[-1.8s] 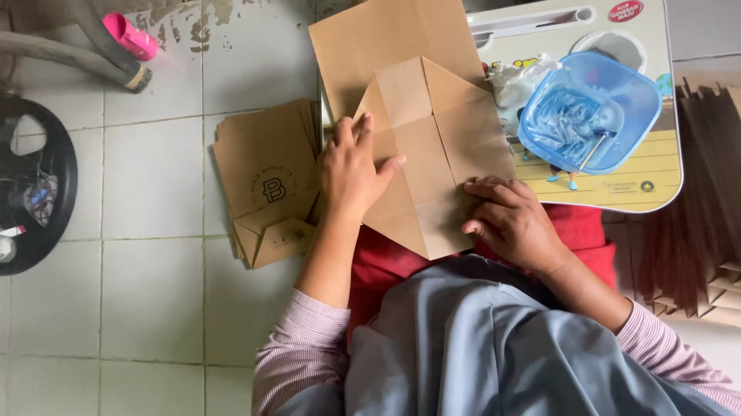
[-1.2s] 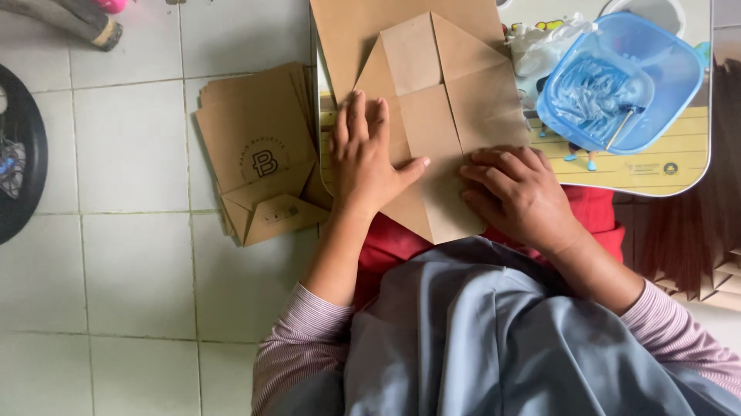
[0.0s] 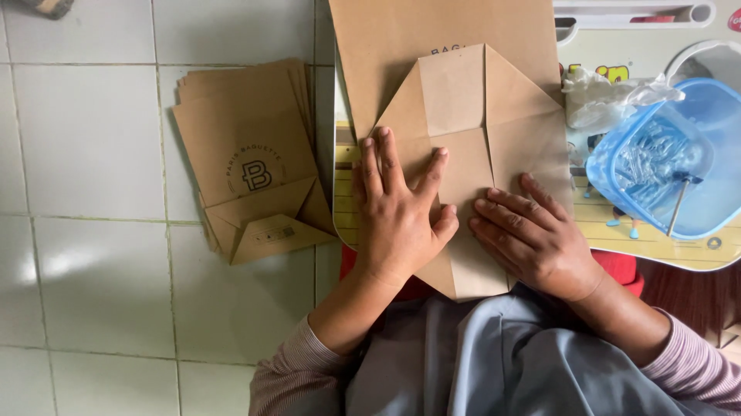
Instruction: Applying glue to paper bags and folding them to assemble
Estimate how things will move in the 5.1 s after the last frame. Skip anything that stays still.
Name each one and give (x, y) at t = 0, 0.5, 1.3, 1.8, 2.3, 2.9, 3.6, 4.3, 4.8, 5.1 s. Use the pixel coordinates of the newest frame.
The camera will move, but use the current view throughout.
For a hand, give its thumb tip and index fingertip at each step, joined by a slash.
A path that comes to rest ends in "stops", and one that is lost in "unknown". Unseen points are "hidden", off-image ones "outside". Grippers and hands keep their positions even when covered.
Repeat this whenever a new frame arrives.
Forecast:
brown paper bag with open folded base: (455, 127) (457, 127) (459, 140) (456, 132) (455, 132) (448, 120) (457, 111) stops
light wooden glue stick with blue tip: (678, 205) (678, 205) (678, 205) (678, 205) (678, 205) (678, 205) (687, 195) (687, 140) (739, 171) (740, 152)
right hand: (483, 235)/(471, 224) (487, 235)/(469, 225) (493, 233)/(486, 218) (496, 242)/(485, 224) (495, 236)/(486, 222) (631, 228)/(677, 192) (705, 210)/(708, 214) outside outside outside

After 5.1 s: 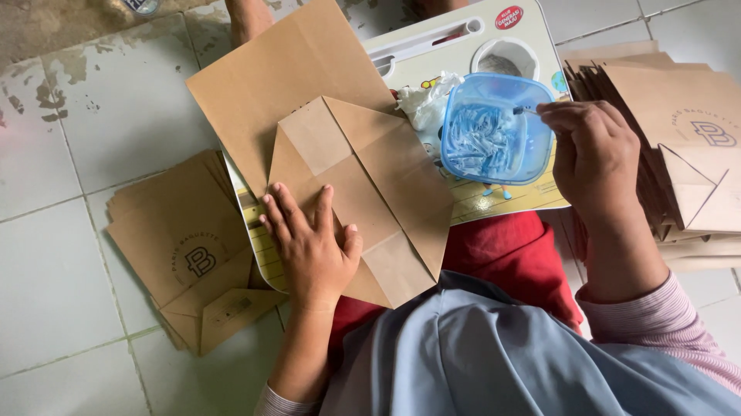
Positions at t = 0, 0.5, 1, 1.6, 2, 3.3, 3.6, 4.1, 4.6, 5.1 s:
brown paper bag with open folded base: (325, 150) (324, 149) (324, 151) (327, 147) (324, 142) (326, 146) (329, 150) (320, 162) stops
light wooden glue stick with blue tip: (533, 112) (520, 104) (510, 105) (504, 147) (489, 145) (495, 144) (472, 170) (315, 208) (334, 244) (338, 268)
left hand: (347, 225)/(326, 188) (348, 225)/(325, 188) (348, 225)/(327, 187) (353, 220)/(330, 184) (357, 217)/(331, 183) (354, 228)/(330, 184) (340, 229)/(323, 186) (313, 237)/(300, 192) (320, 239)/(300, 192) (324, 241)/(303, 191)
right hand: (561, 112)/(549, 123) (537, 108)/(535, 115) (526, 114)/(523, 125) (551, 155)/(547, 170) (502, 156)/(493, 160) (503, 142)/(495, 146) (533, 165)/(527, 162) (333, 209)/(329, 208) (349, 232)/(345, 235) (367, 294)/(356, 289)

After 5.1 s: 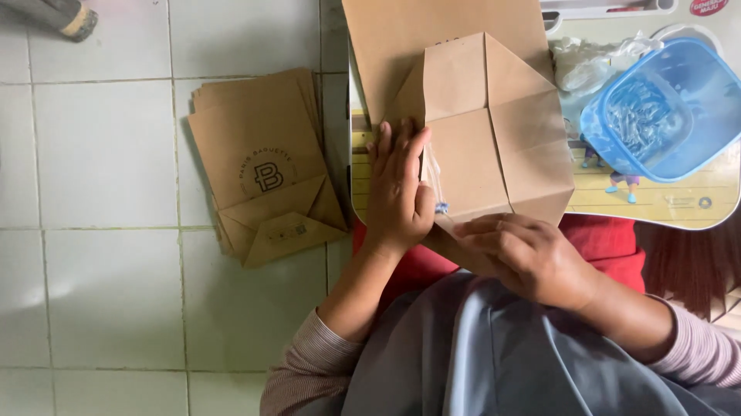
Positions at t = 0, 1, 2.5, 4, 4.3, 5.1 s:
brown paper bag with open folded base: (457, 110) (462, 94) (465, 93) (457, 106) stops
light wooden glue stick with blue tip: (452, 217) (641, 122) (647, 111) (484, 147) (497, 205) (571, 176)
left hand: (426, 189)/(428, 130) (450, 180)/(443, 139) (453, 182)/(443, 139) (447, 179)/(442, 140) stops
right hand: (482, 251)/(468, 243) (710, 128)/(702, 143) (698, 109)/(686, 110) (507, 168)/(500, 173) (531, 237)/(514, 231) (647, 198)/(655, 217)

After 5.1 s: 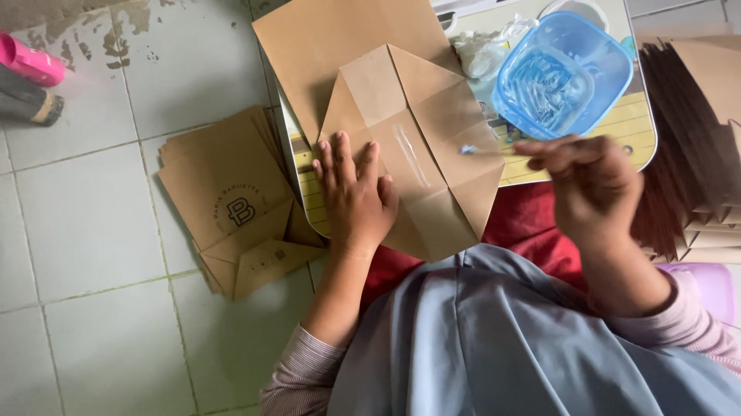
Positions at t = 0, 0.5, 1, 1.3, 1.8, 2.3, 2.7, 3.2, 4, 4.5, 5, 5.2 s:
brown paper bag with open folded base: (380, 110) (384, 103) (388, 96) (389, 91) (384, 104) (379, 114) (377, 121) (387, 128) (388, 129) (392, 127) stops
blue plastic glue tub: (563, 77) (563, 77) (593, 98) outside outside outside stops
light wooden glue stick with blue tip: (492, 150) (593, 104) (648, 129) outside outside outside outside (716, 325) stops
dark thin glue stick: hidden hidden (725, 316) (725, 316) (725, 316) (725, 316) (725, 316) (719, 326) outside outside outside outside
left hand: (386, 182)/(374, 143) (385, 178)/(376, 142) (381, 179)/(376, 145) (380, 178)/(376, 144) (367, 179)/(364, 146) (364, 181)/(361, 148) (362, 183)/(359, 150) (370, 190)/(368, 156) (370, 189)/(369, 156) (374, 191)/(373, 158) stops
right hand: (549, 156)/(555, 170) (613, 105)/(624, 97) (639, 139)/(671, 130) outside outside outside outside (737, 337)/outside outside outside outside outside

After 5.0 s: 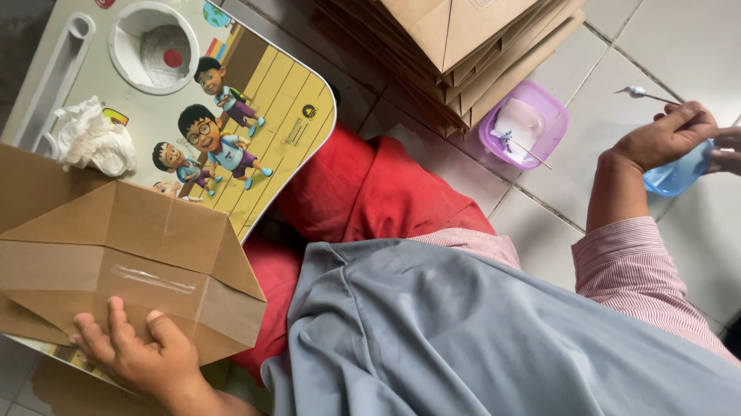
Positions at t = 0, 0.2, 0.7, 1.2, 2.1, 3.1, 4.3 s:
brown paper bag with open folded base: (104, 257) (102, 255) (98, 253) (52, 254) (54, 254) (63, 254) (74, 282)
purple plastic glue tub: (524, 125) (524, 125) (524, 125) (506, 166) (203, 75) stops
light wooden glue stick with blue tip: (527, 151) (527, 151) (527, 151) (527, 151) (527, 151) (257, 87) (187, 194)
left hand: (152, 319)/(114, 302) (153, 318)/(115, 301) (149, 316)/(111, 299) (143, 315)/(102, 300) (143, 319)/(98, 300) (147, 313)/(105, 297) (143, 313)/(85, 302)
right hand: (699, 109)/(689, 107) (695, 108)/(683, 109) (607, 109)/(612, 94) (534, 134)/(521, 125) (274, 55)/(239, 6) (199, 101)/(203, 96) (66, 288)/(58, 291)

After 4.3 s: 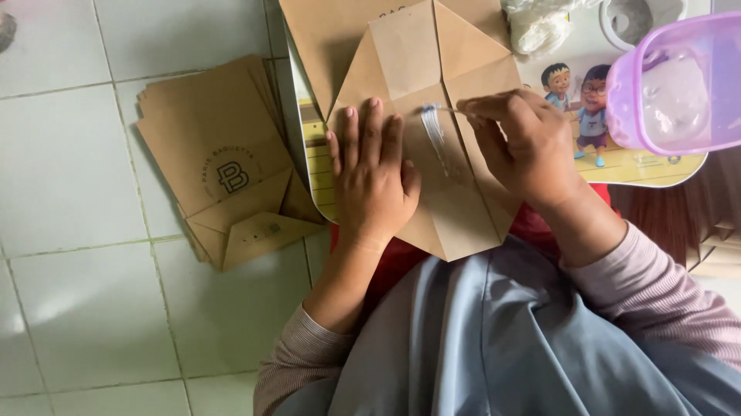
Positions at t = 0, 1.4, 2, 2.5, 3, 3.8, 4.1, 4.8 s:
brown paper bag with open folded base: (411, 98) (432, 105) (437, 102) (440, 104) (442, 103) (425, 99) (428, 90) (428, 84)
light wooden glue stick with blue tip: (452, 110) outside (526, 107) (526, 167) (523, 99) (506, 53) (443, 17) (434, 18)
left hand: (408, 166)/(397, 118) (401, 102)/(491, 60) (481, 85)/(493, 36) (457, 112)/(500, 39) (510, 71)/(498, 34) (417, 93)/(404, 104) (403, 156)/(399, 119) (394, 143)/(397, 128)
right hand: (475, 112)/(472, 109) outside (535, 105)/(534, 100) (514, 175)/(498, 172) (503, 118)/(496, 123) (532, 60)/(540, 66) (453, 21)/(454, 24) (458, 23)/(434, 17)

